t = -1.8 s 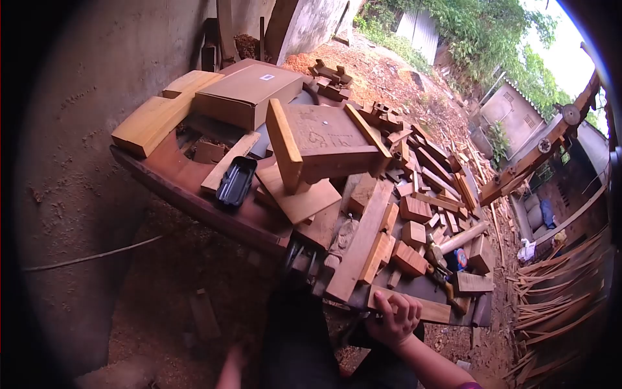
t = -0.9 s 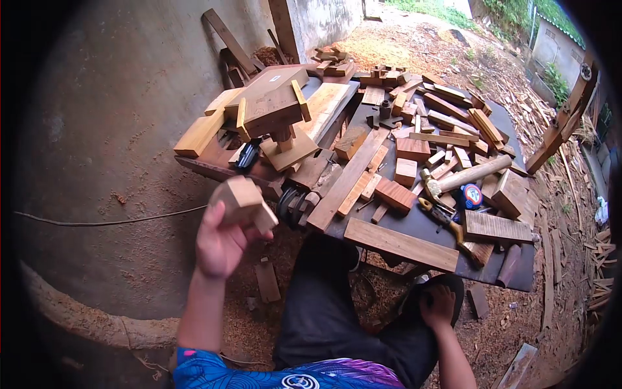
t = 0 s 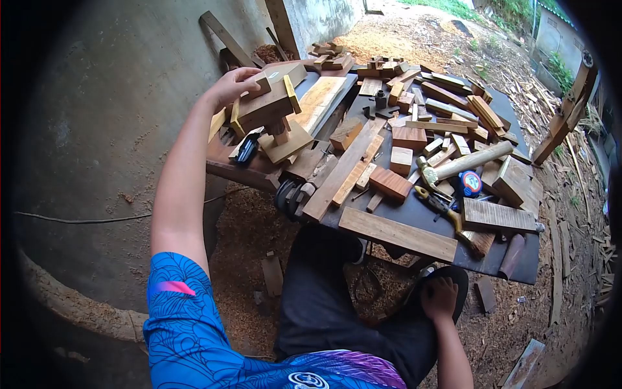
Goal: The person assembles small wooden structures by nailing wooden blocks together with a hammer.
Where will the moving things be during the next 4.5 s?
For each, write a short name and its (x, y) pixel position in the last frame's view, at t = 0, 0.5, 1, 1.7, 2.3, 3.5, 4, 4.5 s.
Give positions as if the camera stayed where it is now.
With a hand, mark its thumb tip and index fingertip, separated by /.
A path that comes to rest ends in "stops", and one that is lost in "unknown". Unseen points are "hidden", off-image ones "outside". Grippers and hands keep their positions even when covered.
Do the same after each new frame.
left hand: (257, 88)/(262, 74) (254, 88)/(263, 74) (254, 87)/(262, 74) (261, 95)/(251, 73) (261, 125)/(280, 93) (254, 120)/(274, 94) (254, 120)/(271, 97) (283, 162)/(279, 131)

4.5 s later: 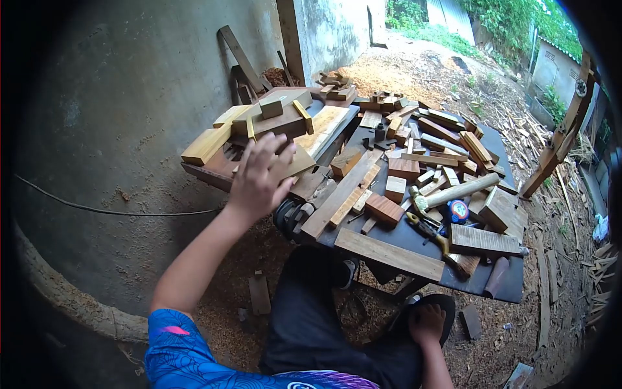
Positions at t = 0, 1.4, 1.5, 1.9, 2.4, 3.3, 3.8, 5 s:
left hand: (290, 179)/(292, 150) (303, 303)/(327, 292) (303, 303)/(327, 293) (300, 304)/(325, 293) (299, 302)/(326, 292) (300, 304)/(326, 292) (298, 306)/(321, 293) (283, 173)/(263, 158)
right hand: (413, 315)/(416, 314) (435, 285)/(439, 274) (434, 284)/(438, 273) (429, 283)/(434, 273) (430, 282)/(434, 273) (430, 284)/(436, 270) (427, 290)/(435, 275) (438, 292)/(443, 293)

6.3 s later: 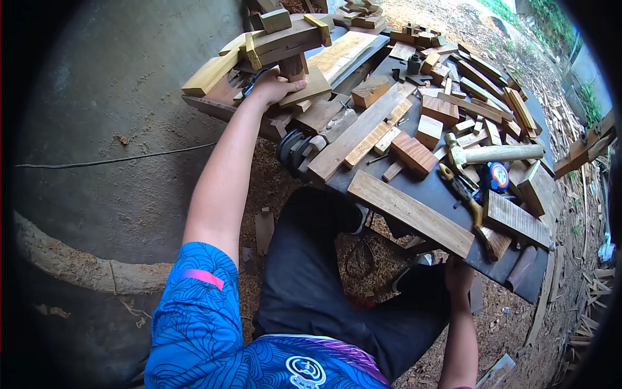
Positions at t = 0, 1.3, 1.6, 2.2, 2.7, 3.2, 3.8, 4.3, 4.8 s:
right hand: (451, 253)/(457, 251) (456, 262)/(457, 266) (455, 260)/(455, 263) stops

